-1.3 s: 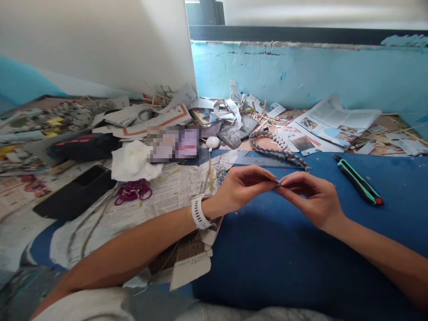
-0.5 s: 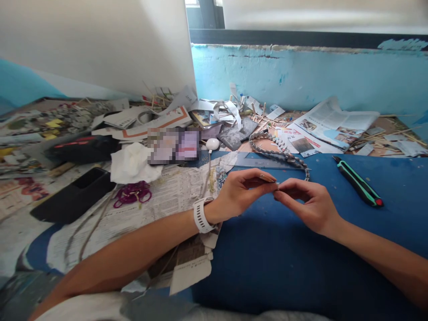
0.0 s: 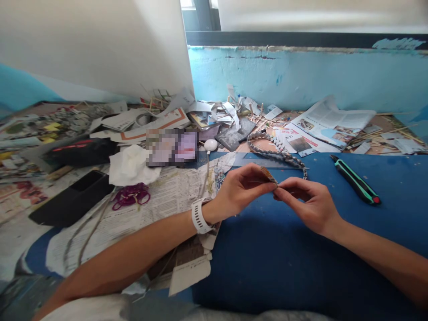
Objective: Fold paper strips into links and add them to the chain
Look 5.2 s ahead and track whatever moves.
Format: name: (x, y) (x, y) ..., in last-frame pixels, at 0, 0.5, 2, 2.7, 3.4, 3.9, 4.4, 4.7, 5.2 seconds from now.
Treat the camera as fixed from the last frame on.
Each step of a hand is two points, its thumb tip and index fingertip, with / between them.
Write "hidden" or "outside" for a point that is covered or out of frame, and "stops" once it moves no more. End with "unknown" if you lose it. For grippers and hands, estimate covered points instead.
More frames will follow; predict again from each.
left hand: (276, 189)/(269, 180) (275, 197)/(269, 185) (274, 193)/(273, 188) (274, 194)/(275, 189) (277, 199)/(277, 186) (275, 197)/(267, 195) (275, 195)/(277, 191) (272, 194)/(270, 189) (255, 168)/(261, 162)
right hand: (276, 193)/(275, 192) (284, 187)/(281, 179) (278, 191)/(288, 194) (281, 194)/(297, 201) (281, 193)/(278, 189) (278, 198)/(273, 189) (282, 193)/(275, 190) (279, 192)/(272, 188) (275, 195)/(265, 177)

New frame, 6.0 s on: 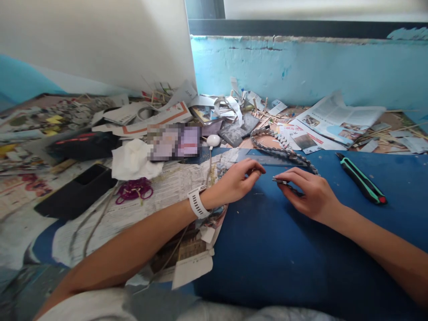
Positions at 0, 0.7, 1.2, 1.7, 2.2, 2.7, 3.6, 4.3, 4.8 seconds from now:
left hand: (261, 173)/(265, 176) (266, 187)/(275, 180) (268, 190)/(272, 186) (268, 188)/(270, 187) (267, 186)/(266, 189) (271, 188)/(267, 190) (266, 187)/(274, 184) (273, 192)/(276, 189) (271, 190)/(269, 189)
right hand: (283, 186)/(274, 180) (284, 189)/(280, 178) (281, 196)/(276, 186) (280, 196)/(275, 184) (279, 196)/(273, 185) (279, 195)/(274, 187) (288, 192)/(283, 185) (284, 197)/(280, 191) (282, 197)/(277, 190)

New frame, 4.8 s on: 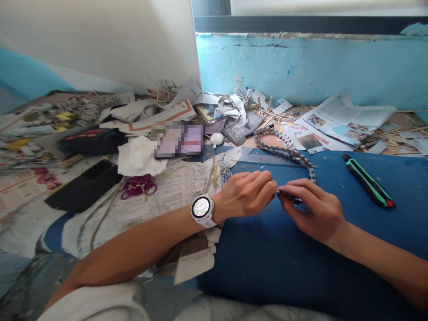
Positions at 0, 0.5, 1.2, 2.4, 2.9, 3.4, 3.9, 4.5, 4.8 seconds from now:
small folded paper link: hidden hidden hidden (273, 181) (280, 184) (278, 185) (279, 183) (284, 187) (283, 191)
left hand: (274, 189)/(273, 189) (274, 189)/(269, 191) (275, 190)/(270, 192) (280, 179)/(281, 171) (285, 184)/(278, 178) (283, 183)/(277, 174) (282, 184)/(287, 172) (275, 194)/(285, 182) (274, 197)/(281, 189)
right hand: (285, 197)/(280, 190) (283, 198)/(278, 191) (281, 195)/(276, 188) (289, 182)/(290, 177) (293, 178)/(289, 178) (291, 180)/(288, 180) (287, 188)/(287, 183) (292, 198)/(290, 190) (292, 200)/(290, 193)

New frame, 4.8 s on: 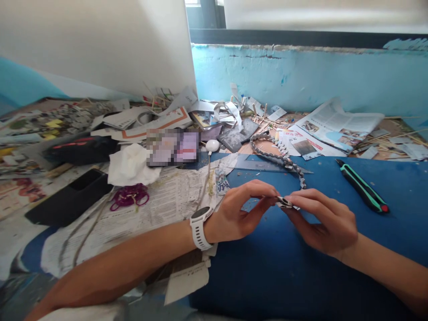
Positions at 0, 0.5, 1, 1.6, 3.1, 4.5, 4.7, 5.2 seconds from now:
small folded paper link: (279, 200) (280, 204) (280, 200) hidden (275, 186) (279, 190) stops
left hand: (270, 206)/(277, 198) (270, 210)/(267, 212) (273, 210)/(275, 207) (275, 215)/(288, 210) (277, 192)/(272, 185) (270, 194)/(283, 189) (269, 195)/(282, 189) (275, 199)/(283, 192)
right hand: (288, 208)/(285, 202) (290, 211)/(287, 204) (293, 208)/(286, 203) (284, 206)/(286, 203) (285, 197)/(278, 185) (286, 198)/(284, 189) (286, 199)/(285, 187) (287, 189)/(290, 179)

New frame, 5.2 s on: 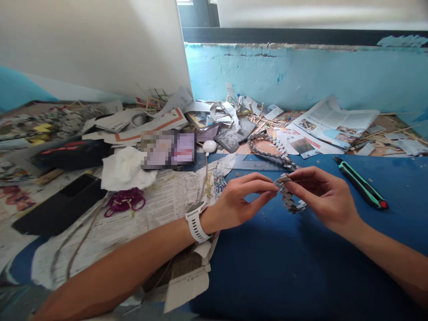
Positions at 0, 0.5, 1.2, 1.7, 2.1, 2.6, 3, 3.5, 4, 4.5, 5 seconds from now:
small folded paper link: (277, 189) (277, 200) (277, 190) (275, 190) (275, 191) (276, 188) (275, 191) (276, 186) (280, 182) (278, 185) (281, 190)
left hand: (275, 199)/(283, 192) (278, 209)/(283, 199) (278, 196)/(278, 196) (278, 199)/(273, 202) (278, 195)/(271, 203) (278, 195)/(277, 199) (277, 197)/(278, 199) (277, 192)/(276, 194) (279, 192)/(280, 188) (278, 193)/(279, 189) (271, 198)/(288, 187)
right hand: (287, 188)/(289, 178) (284, 192)/(286, 183) (282, 191)/(284, 187) (283, 192)/(282, 189) (282, 192)/(282, 189) (283, 196)/(279, 189) (283, 198)/(276, 192) (281, 193)/(281, 187) (286, 191)/(286, 185) (285, 198)/(282, 187) (285, 195)/(285, 177)

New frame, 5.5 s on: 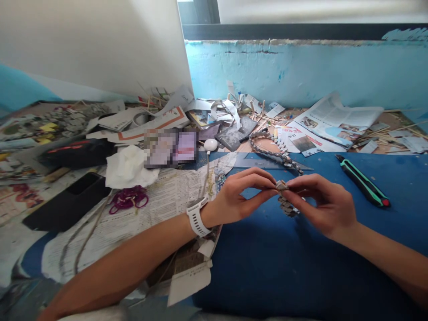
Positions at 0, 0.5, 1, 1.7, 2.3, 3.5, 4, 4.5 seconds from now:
left hand: (274, 197)/(278, 192) (276, 194)/(276, 192) (270, 198)/(288, 186) (271, 199)/(285, 194) (272, 198)/(282, 182) (280, 195)/(279, 193) (274, 181)/(267, 183) (262, 163)/(257, 164)
right hand: (286, 195)/(288, 187) (283, 198)/(287, 191) (286, 196)/(289, 189) (284, 198)/(286, 191) (282, 195)/(284, 190) (279, 203)/(278, 199) (277, 202)/(275, 188) (285, 183)/(285, 171)

